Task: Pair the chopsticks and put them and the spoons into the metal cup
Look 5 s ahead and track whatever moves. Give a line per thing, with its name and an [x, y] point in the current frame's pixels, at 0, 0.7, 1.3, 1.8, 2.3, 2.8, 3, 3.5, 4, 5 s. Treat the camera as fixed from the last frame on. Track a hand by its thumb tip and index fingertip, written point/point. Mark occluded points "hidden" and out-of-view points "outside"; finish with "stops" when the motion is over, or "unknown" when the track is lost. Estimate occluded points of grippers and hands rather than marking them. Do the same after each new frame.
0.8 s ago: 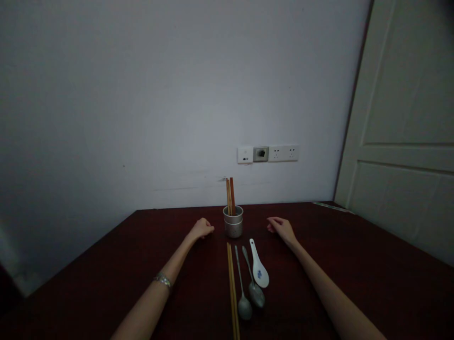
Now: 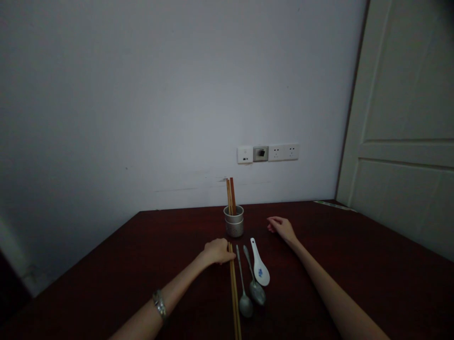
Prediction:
pair of wooden chopsticks: [234, 289] [233, 289] [230, 272] [236, 228] [234, 226] [241, 225] [242, 223] stops
left hand: [234, 255]/[226, 260] [233, 254]/[229, 254] [234, 228]/[231, 234] [235, 195]/[231, 202] [233, 197]/[230, 203] [242, 196]/[240, 200] stops
right hand: [268, 219]/[267, 220] [268, 220]/[267, 221] [268, 220]/[266, 221] [246, 207]/[240, 203] [232, 213]/[228, 212] [238, 209]/[234, 210] [240, 209]/[236, 210] [240, 210]/[235, 211] [239, 209]/[239, 208] [236, 212]/[241, 210]

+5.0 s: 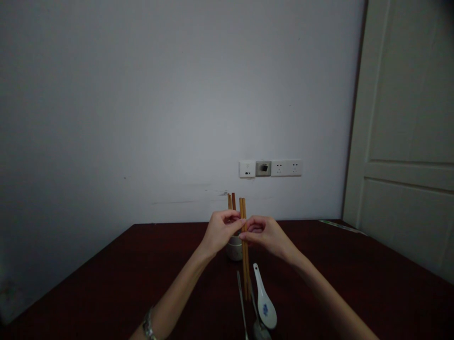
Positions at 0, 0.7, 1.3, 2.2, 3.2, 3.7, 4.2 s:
pair of wooden chopsticks: [245, 249] [250, 260] [253, 261] [251, 257] [247, 265] stops
left hand: [248, 221]/[246, 223] [255, 231]/[255, 231] [255, 234]/[256, 238] [255, 232]/[258, 235] [258, 239]/[257, 244] stops
right hand: [240, 237]/[244, 234] [253, 216]/[249, 205] [255, 217]/[251, 208] [253, 216]/[251, 209] [251, 221]/[248, 213] [252, 220]/[247, 214] [252, 221]/[247, 206]

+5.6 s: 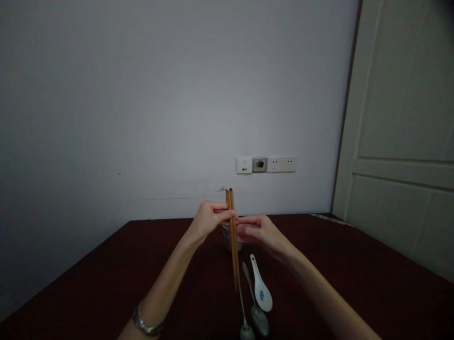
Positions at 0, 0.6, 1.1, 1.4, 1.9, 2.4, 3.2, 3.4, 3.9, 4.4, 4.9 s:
pair of wooden chopsticks: [234, 241] [234, 242] [236, 242] [231, 244] [238, 204] [238, 197] [235, 207] stops
left hand: [237, 213]/[238, 217] [237, 213]/[238, 217] [238, 212]/[239, 217] [238, 212]/[239, 218] [223, 203]/[225, 200] [221, 204]/[224, 203] [224, 205]/[227, 207] [224, 205]/[228, 207] stops
right hand: [236, 230]/[231, 224] [232, 232]/[228, 235] [233, 233]/[229, 234] [232, 232]/[229, 234] [240, 196]/[239, 199] [236, 190]/[238, 192] [234, 207]/[235, 209] [233, 209]/[235, 212] [233, 212]/[234, 214] [234, 214]/[235, 215] [234, 215]/[234, 215]

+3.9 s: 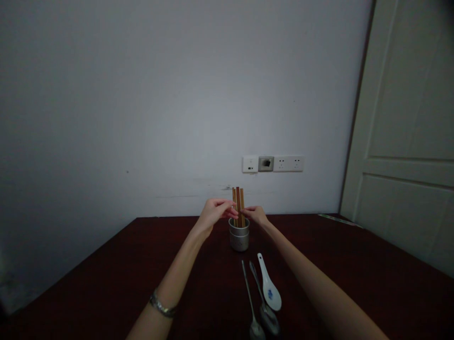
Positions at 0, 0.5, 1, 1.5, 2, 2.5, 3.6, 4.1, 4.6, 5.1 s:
slim long-handled metal spoon: [250, 300] [250, 300] [250, 300] [250, 300] [250, 300] [250, 300] hidden hidden [247, 240] [249, 218]
left hand: [234, 203]/[238, 207] [234, 205]/[238, 207] [235, 205]/[239, 208] [236, 206]/[239, 209] [251, 218]/[253, 221] [258, 264]/[260, 254] unknown
right hand: [240, 210]/[241, 213] [240, 213]/[241, 214] [241, 214]/[241, 214] [267, 229]/[266, 226] [284, 247]/[280, 241] [285, 247]/[280, 242] unknown

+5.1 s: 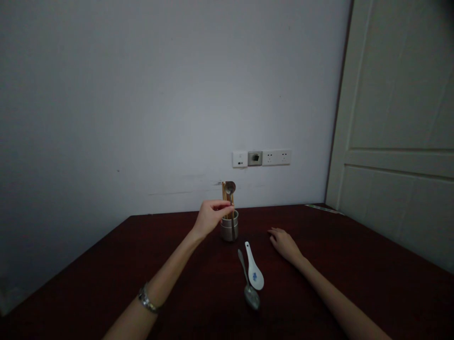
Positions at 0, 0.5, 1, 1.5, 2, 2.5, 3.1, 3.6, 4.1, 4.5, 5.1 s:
slim long-handled metal spoon: [232, 208] [231, 215] [231, 217] [231, 220] [227, 213] [218, 190] [222, 201] [222, 204] stops
left hand: [233, 208]/[233, 207] [233, 210]/[233, 211] [233, 210]/[232, 211] [234, 213]/[234, 214] [227, 206]/[228, 210] [220, 185]/[219, 187] [222, 196]/[222, 198] [222, 202]/[223, 205] [223, 206]/[223, 208] [223, 208]/[223, 209] [225, 210]/[225, 210]
right hand: [272, 237]/[268, 231] [270, 229]/[264, 224] [232, 237]/[228, 232] [233, 241]/[227, 240] [239, 234]/[235, 231] [285, 224]/[282, 226] [280, 227]/[278, 229] stops

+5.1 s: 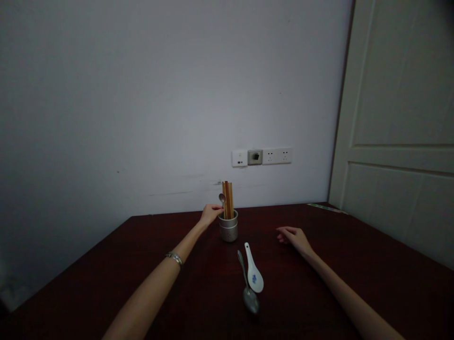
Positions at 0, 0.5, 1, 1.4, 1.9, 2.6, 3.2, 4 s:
left hand: [224, 210]/[224, 210] [225, 210]/[224, 210] [225, 210]/[225, 210] [224, 209]/[223, 210] [201, 207]/[202, 211] [238, 272]/[243, 271] [244, 276]/[250, 275] [244, 282]/[250, 282]

